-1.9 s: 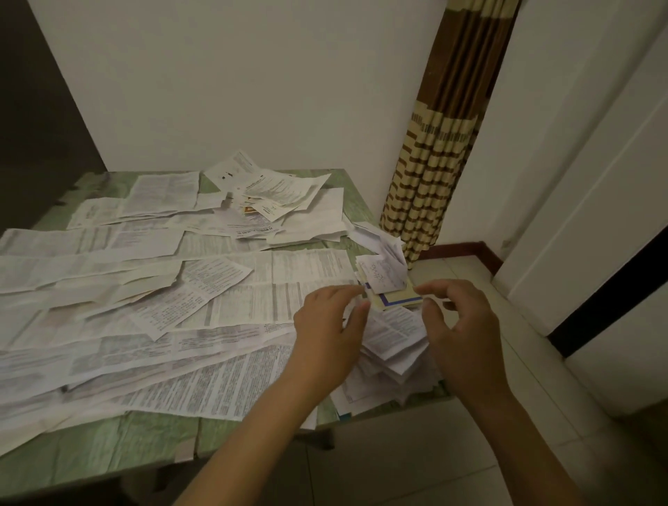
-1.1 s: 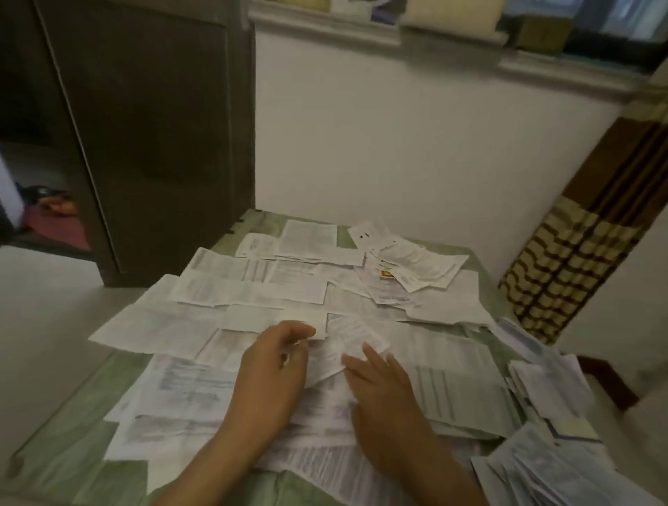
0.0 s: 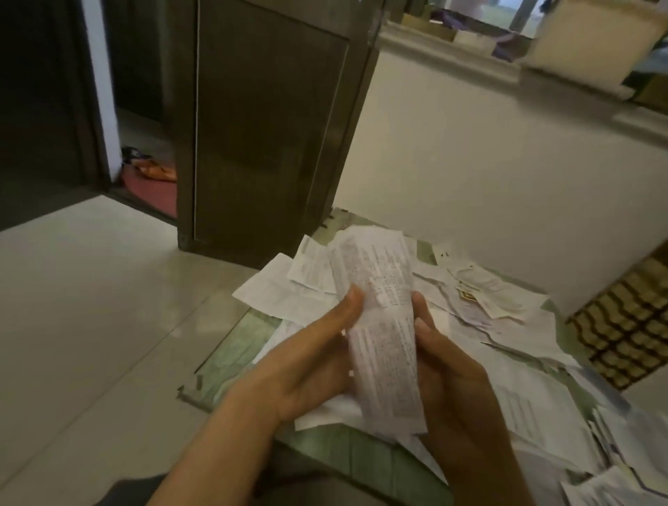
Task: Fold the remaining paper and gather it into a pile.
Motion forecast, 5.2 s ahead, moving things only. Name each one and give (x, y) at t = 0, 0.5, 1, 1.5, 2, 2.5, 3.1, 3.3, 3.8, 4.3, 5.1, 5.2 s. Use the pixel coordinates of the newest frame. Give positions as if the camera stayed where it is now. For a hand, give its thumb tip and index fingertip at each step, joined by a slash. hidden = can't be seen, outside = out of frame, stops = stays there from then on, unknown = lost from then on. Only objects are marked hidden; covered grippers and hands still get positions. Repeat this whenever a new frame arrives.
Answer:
densely printed white leaflet: (380, 329) (315, 343) (354, 312) (357, 347) (358, 372) (329, 369) (359, 339) (364, 341) (354, 364) (352, 348) (358, 347) (362, 348)
left hand: (372, 301)/(405, 297) (313, 309)/(323, 289) (318, 297)/(335, 310) (326, 297)/(350, 315) (348, 336)/(362, 351) (319, 302)/(307, 340) (327, 322)/(338, 328) (341, 329)/(343, 341) (328, 328)/(347, 337) (343, 324)/(358, 334) (356, 342)/(365, 329) (361, 347)/(369, 330)
right hand: (411, 317)/(390, 285) (345, 324)/(362, 303) (384, 298)/(369, 305) (383, 338)/(369, 346) (365, 332)/(361, 329) (403, 350)/(399, 358) (368, 343)/(363, 324) (369, 348)/(364, 321) (374, 358)/(371, 374) (373, 347)/(368, 321) (372, 337)/(353, 339) (368, 344)/(359, 337)

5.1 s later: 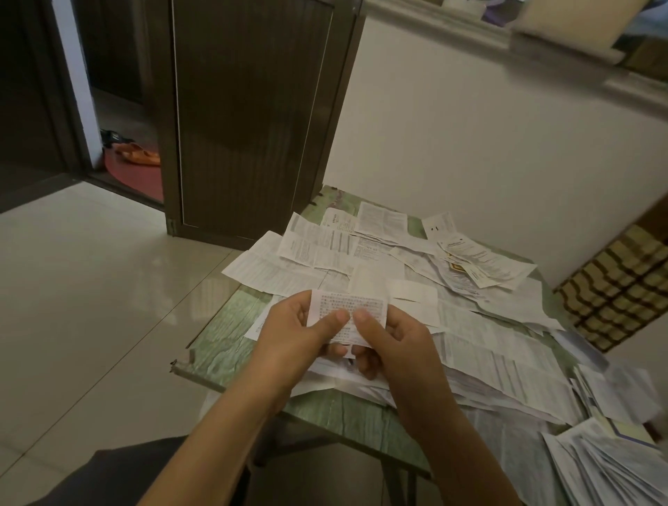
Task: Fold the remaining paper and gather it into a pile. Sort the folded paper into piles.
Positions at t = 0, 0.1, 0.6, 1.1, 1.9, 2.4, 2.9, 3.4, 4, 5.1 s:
densely printed white leaflet: (349, 317) (352, 318) (358, 335) (358, 344) (349, 345) (352, 339) (385, 340) (388, 316) (379, 218) (337, 191)
left hand: (345, 310)/(355, 298) (350, 315)/(358, 299) (353, 321)/(360, 330) (375, 305)/(356, 334) (345, 298)/(351, 323) (341, 290)/(347, 318) (388, 320)/(382, 320) (360, 272)/(373, 296) (334, 221)/(344, 218) (337, 228)/(348, 222)
right hand: (361, 304)/(343, 308) (358, 311)/(349, 306) (373, 307)/(351, 315) (365, 311)/(353, 317) (357, 314)/(343, 328) (375, 319)/(345, 325) (408, 318)/(406, 327) (402, 318)/(403, 316) (395, 222)/(400, 220) (361, 234)/(376, 223)

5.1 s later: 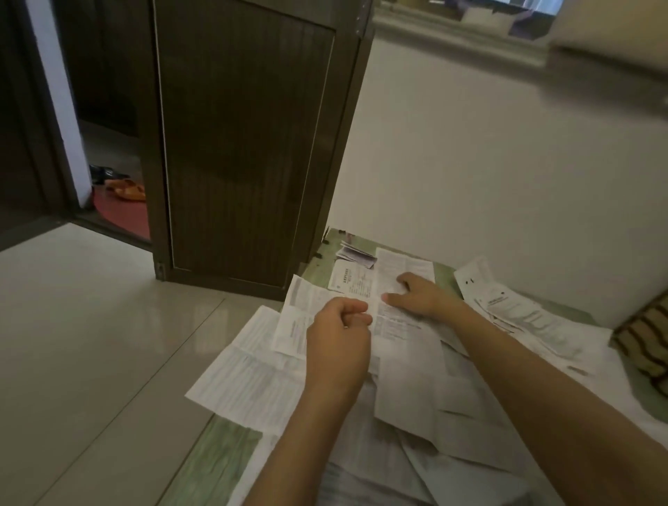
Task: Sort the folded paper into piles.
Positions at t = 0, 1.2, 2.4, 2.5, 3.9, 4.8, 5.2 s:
white leaflet with black heading: (403, 269) (419, 258) (426, 355) (412, 348) (385, 413) (314, 389) (344, 370)
red-edged leaflet: hidden (407, 311) (387, 452) stops
left hand: (356, 311)/(372, 303) (423, 324)/(393, 308) (449, 351)/(438, 325) (422, 350)/(415, 324) (360, 395)/(380, 385) (258, 334)/(289, 358) (290, 331)/(320, 354)
right hand: (381, 295)/(398, 276) (448, 298)/(430, 304) (468, 311)/(432, 320) (446, 318)/(435, 306) (393, 382)/(390, 393) (406, 380)/(399, 375) (360, 377)/(366, 381)

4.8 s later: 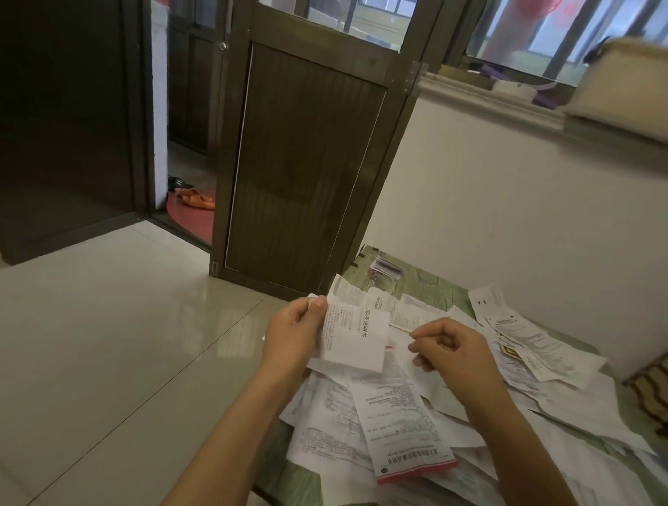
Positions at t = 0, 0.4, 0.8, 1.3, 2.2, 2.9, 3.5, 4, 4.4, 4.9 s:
white leaflet with black heading: (353, 334) (373, 327) (411, 278) (424, 286) stops
red-edged leaflet: (399, 419) (399, 419) (399, 419) (399, 419) (388, 409) (385, 336) (394, 355) (383, 356) (382, 341) (391, 351)
left hand: (322, 294)/(339, 312) (341, 296)/(359, 312) (354, 284)/(362, 278) (369, 288)/(376, 282) (373, 322)/(380, 310) (383, 325)/(388, 330) (387, 313)/(392, 330) (384, 335)/(380, 324) (383, 318)/(379, 315) (390, 318)/(397, 320)
right hand: (413, 340)/(408, 334) (383, 333)/(387, 335) (426, 295)/(426, 293) (446, 282)/(441, 284) (385, 354)/(394, 336) (411, 328)/(400, 318) (422, 340)/(423, 342) (398, 341)/(395, 329) (384, 346)/(380, 325) (391, 336)/(387, 340)

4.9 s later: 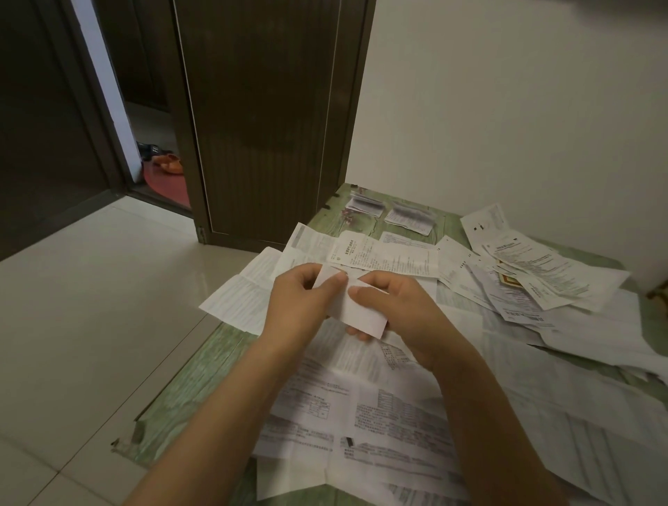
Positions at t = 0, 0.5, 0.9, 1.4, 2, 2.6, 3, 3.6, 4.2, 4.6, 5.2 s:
red-edged leaflet: (353, 303) (346, 274) (388, 220) (363, 210) (360, 215) stops
cream leaflet: (384, 254) (384, 254) (384, 254) (384, 254) (384, 254) (376, 264) (363, 298) (365, 307) (384, 295) (374, 303) (386, 293)
left hand: (342, 264)/(347, 266) (316, 243)/(320, 248) (336, 235)/(346, 234) (340, 230)/(346, 224) (326, 238)/(333, 225) (344, 223)/(336, 228) (321, 278)/(348, 267) (347, 270)/(346, 272) (359, 264)/(360, 262) (358, 267)/(367, 277) (366, 307)/(369, 274)
right hand: (348, 286)/(343, 291) (374, 275)/(366, 282) (414, 240)/(411, 242) (386, 224)/(385, 221) (367, 278)/(372, 244) (385, 249)/(375, 243) (376, 298)/(362, 285) (401, 269)/(386, 261) (374, 286)/(367, 277) (367, 298)/(362, 296) (396, 280)/(389, 274)

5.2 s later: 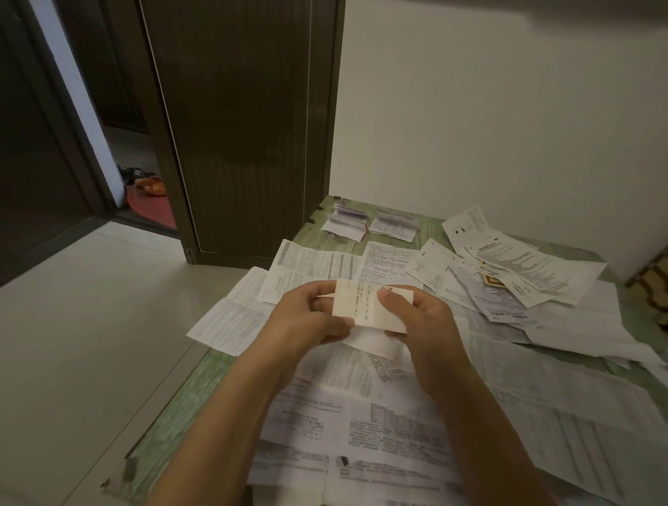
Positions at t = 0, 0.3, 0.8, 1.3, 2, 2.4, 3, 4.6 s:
cream leaflet: (371, 306) (368, 309) (374, 340) (336, 301) (356, 203) (340, 230) (326, 226) hidden
wide leaflet with gray stripes: (339, 267) (339, 267) (339, 267) (339, 267) (339, 267) (339, 267) (339, 267) (261, 140)
left hand: (352, 321)/(352, 288) (355, 285)/(362, 294) (355, 287)/(359, 306) (303, 258)/(319, 270) (311, 251)/(323, 248) (302, 249)/(314, 242) (274, 247)/(287, 243) (256, 253)/(295, 279)
right hand: (379, 291)/(372, 287) (375, 293)/(370, 289) (364, 305)/(362, 308) (384, 289)/(373, 292) (374, 222)/(372, 217) (369, 239)/(366, 240) (323, 267)/(330, 248) (274, 220)/(278, 176)

